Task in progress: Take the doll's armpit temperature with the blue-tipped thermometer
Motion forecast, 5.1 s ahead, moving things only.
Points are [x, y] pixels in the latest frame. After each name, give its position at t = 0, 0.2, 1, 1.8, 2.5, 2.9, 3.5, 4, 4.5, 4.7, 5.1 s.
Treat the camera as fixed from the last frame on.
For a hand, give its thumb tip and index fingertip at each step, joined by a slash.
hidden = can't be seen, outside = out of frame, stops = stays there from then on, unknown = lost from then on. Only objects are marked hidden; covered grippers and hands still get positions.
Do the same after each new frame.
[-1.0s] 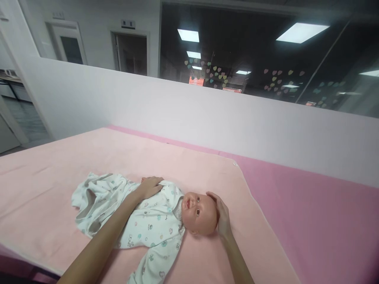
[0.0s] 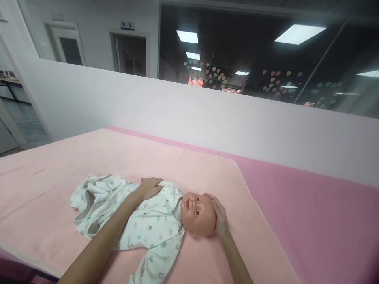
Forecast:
blue-tipped thermometer: hidden hidden hidden [172, 193] [196, 230] [199, 266] [193, 250] stops
white patterned baby onesie: [142, 218] [142, 218] [142, 218] [140, 216] [136, 220] [136, 220] [136, 220] [137, 221] [139, 221] [134, 221] [132, 220]
left hand: [161, 186]/[165, 185] [161, 186]/[165, 185] [169, 186]/[172, 186] [165, 179]/[169, 182] [167, 187]/[169, 184] [168, 194]/[171, 189] [168, 195]/[171, 192] [167, 203]/[167, 204] [160, 213]/[170, 204] [164, 208]/[169, 204] [165, 207]/[170, 196]
right hand: [214, 199]/[206, 193] [213, 199]/[205, 194] [208, 197]/[206, 191] [181, 197]/[177, 197] [210, 240]/[207, 233] [206, 283]/[205, 280] [167, 209]/[163, 201] [169, 211]/[163, 207] [168, 208]/[165, 203] stops

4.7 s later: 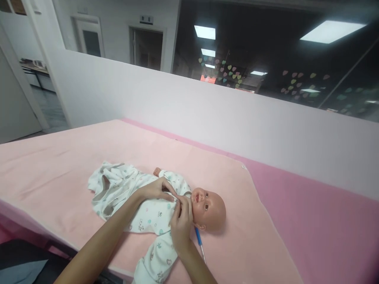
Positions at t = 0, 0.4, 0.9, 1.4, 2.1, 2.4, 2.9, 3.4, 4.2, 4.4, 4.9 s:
white patterned baby onesie: [146, 210] [144, 209] [147, 211] [148, 210] [147, 210] [147, 211] [147, 211] [148, 211] [143, 199] [142, 198] [144, 196]
left hand: [175, 202]/[180, 198] [176, 201]/[180, 191] [176, 204]/[176, 199] [175, 203]/[180, 198] [175, 201]/[181, 196] [176, 198]/[183, 191] [176, 194]/[181, 190] [177, 194]/[182, 192] [165, 209]/[170, 200] [163, 207]/[168, 201] [161, 205]/[162, 202]
right hand: [180, 203]/[175, 196] [179, 203]/[176, 195] [179, 204]/[176, 198] [179, 204]/[176, 197] [178, 203]/[176, 196] [176, 204]/[175, 198] [176, 204]/[174, 199] [178, 204]/[175, 198] [176, 205]/[168, 201] [174, 203]/[167, 198] [163, 206]/[160, 199]

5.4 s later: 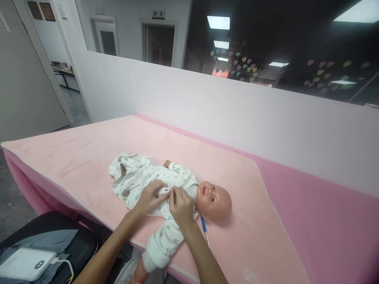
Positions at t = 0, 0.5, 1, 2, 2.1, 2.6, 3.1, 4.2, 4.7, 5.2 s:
left hand: [169, 191]/[168, 190] [169, 192]/[169, 188] [166, 193]/[167, 184] [164, 191]/[168, 180] [165, 191]/[169, 180] [170, 189]/[171, 189] [172, 192]/[172, 192] [156, 190]/[157, 187] stops
right hand: [173, 191]/[171, 192] [170, 191]/[169, 188] [171, 192]/[168, 190] [171, 191]/[169, 193] [172, 191]/[169, 192] [176, 190]/[173, 189] [179, 191]/[173, 189] [158, 189]/[159, 191] stops

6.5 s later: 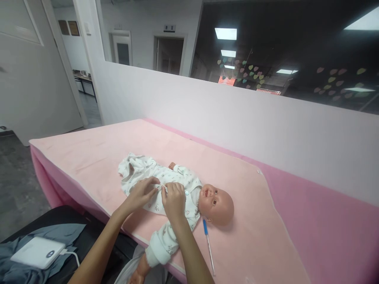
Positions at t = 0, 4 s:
blue-tipped thermometer: [208, 245] [213, 192]
white patterned baby onesie: [162, 181] outside
right hand: [164, 186]/[165, 190] [231, 191]/[230, 207]

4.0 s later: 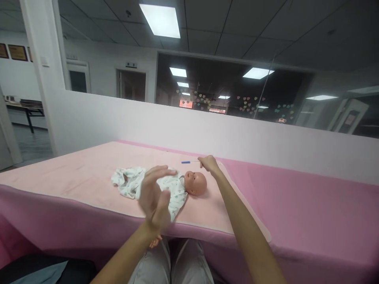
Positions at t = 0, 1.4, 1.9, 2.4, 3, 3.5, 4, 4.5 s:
blue-tipped thermometer: [191, 162] [192, 186] hidden hidden [196, 201] stops
white patterned baby onesie: [161, 186] [161, 186] [161, 186] [157, 178] [162, 175] stops
right hand: [200, 160]/[201, 167] [199, 176]/[200, 185] unknown

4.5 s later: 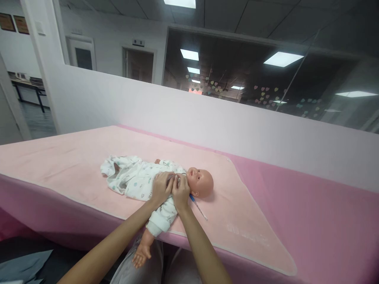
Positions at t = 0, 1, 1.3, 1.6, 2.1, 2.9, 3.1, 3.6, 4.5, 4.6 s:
left hand: [173, 177]/[175, 176] [163, 179]/[167, 177] [161, 181]/[164, 179] [162, 181]/[166, 181] [161, 175]/[163, 176] stops
right hand: [177, 177]/[175, 173] [179, 183]/[173, 182] [180, 181]/[174, 180] [179, 181]/[172, 178] [175, 181]/[171, 178] [176, 177]/[174, 178] stops

